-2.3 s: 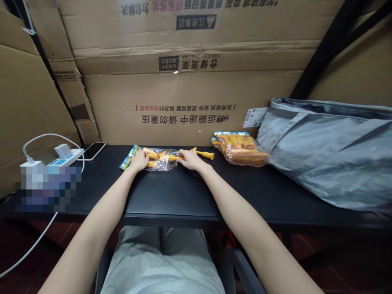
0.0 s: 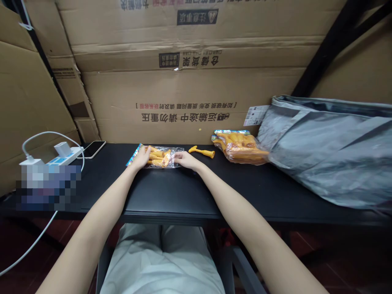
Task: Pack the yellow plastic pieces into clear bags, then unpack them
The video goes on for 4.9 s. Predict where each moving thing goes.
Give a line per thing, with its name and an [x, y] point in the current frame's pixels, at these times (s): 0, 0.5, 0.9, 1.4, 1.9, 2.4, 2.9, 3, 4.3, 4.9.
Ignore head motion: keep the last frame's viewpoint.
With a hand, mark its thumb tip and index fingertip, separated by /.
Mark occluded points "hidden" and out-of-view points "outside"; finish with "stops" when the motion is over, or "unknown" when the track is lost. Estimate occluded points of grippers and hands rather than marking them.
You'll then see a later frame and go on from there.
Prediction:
yellow plastic piece: [203, 152] [208, 152] [198, 150] [190, 156] [178, 156] [175, 155] [168, 156] [167, 156] hidden hidden
left hand: [150, 147]/[151, 149] [146, 155]/[148, 149] [143, 153]/[145, 149] [142, 154]/[145, 149] [146, 152]/[148, 148] [149, 150]/[151, 149] [154, 149]/[155, 149] [154, 149]/[156, 149] unknown
right hand: [172, 161]/[173, 161] [188, 152]/[184, 151] [200, 146]/[202, 142] [196, 158]/[190, 156] [183, 157]/[178, 155] [175, 159]/[173, 156] [170, 160]/[169, 159] [170, 160]/[169, 158] [170, 157]/[172, 155] [173, 161]/[170, 156]

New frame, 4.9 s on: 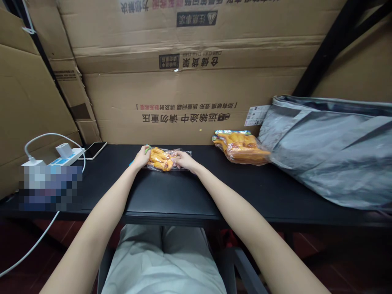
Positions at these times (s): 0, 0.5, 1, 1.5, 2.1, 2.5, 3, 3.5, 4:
clear plastic bag with colorful header: [162, 159] [161, 159] [161, 159] [165, 163] [171, 167] [169, 167] [164, 170] stops
left hand: [152, 150]/[150, 147] [148, 146]/[150, 150] [151, 150]/[151, 148] [153, 155]/[154, 148] [156, 154]/[157, 157] [152, 155]/[154, 156] [152, 156]/[150, 157] [151, 156]/[149, 156] [153, 154]/[149, 154]

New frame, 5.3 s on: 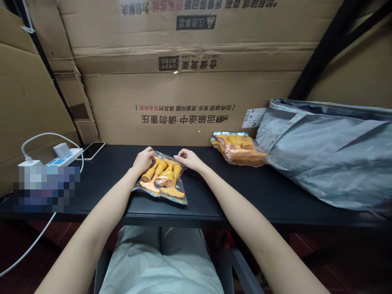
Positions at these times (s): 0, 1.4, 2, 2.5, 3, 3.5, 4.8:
clear plastic bag with colorful header: [162, 177] [213, 132] [238, 139] stops
left hand: [149, 157]/[153, 161] [142, 151]/[148, 153] [143, 152]/[149, 153] [144, 152]/[149, 153] [144, 152]/[149, 153] [130, 148]/[126, 141] [141, 156]/[140, 147]
right hand: [174, 157]/[178, 159] [227, 131]/[228, 134] [239, 133]/[252, 130] [238, 140]/[265, 140] [210, 143]/[213, 130] [190, 159]/[187, 159] [192, 159]/[188, 158]

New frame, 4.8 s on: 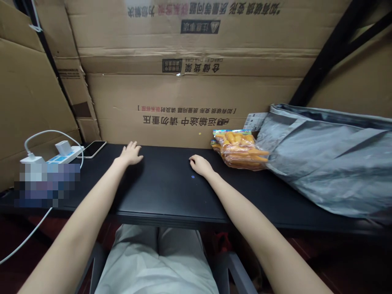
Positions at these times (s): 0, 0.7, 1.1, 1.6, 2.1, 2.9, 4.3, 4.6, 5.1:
clear plastic bag with colorful header: [239, 142] [239, 142] [239, 142] [230, 149] [192, 159] [176, 155] [174, 154] stops
right hand: [192, 161]/[188, 160] [223, 144]/[211, 146] [227, 145]/[213, 148] [201, 147]/[195, 154] [177, 154]/[172, 166] [188, 156]/[182, 161] [179, 162]/[173, 159] [180, 163]/[177, 156] [182, 158]/[180, 160]

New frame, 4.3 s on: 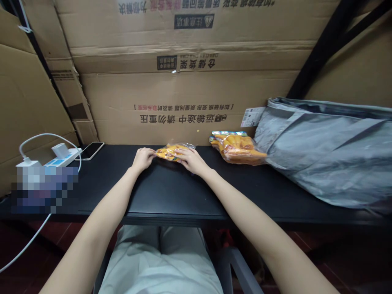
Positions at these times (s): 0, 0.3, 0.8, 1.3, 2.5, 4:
clear plastic bag with colorful header: [173, 153] [172, 152] [170, 152] [173, 149] [174, 148] [160, 119]
left hand: [155, 155]/[158, 156] [157, 151]/[158, 153] [159, 163]/[158, 152] [158, 152]/[158, 148] [164, 149]/[164, 150] [139, 134]/[148, 128]
right hand: [178, 161]/[171, 158] [180, 162]/[176, 154] [181, 156]/[179, 158] [182, 152]/[183, 153] [187, 144]/[183, 147] [177, 115]/[167, 111]

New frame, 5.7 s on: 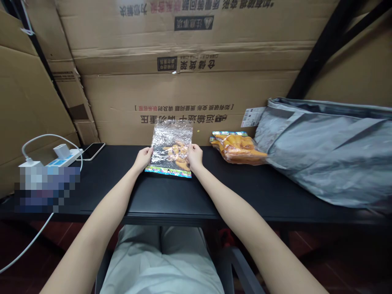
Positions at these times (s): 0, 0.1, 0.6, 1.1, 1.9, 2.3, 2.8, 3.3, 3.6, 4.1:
clear plastic bag with colorful header: [171, 147] [170, 149] [167, 156] [163, 165] [183, 145] [181, 142] [111, 134] [99, 142] [92, 146] [91, 149]
left hand: [155, 146]/[151, 155] [153, 145]/[152, 153] [148, 144]/[147, 150] [147, 145]/[148, 150] [173, 166]/[183, 156] [165, 155]/[178, 152] [111, 149]/[117, 146] unknown

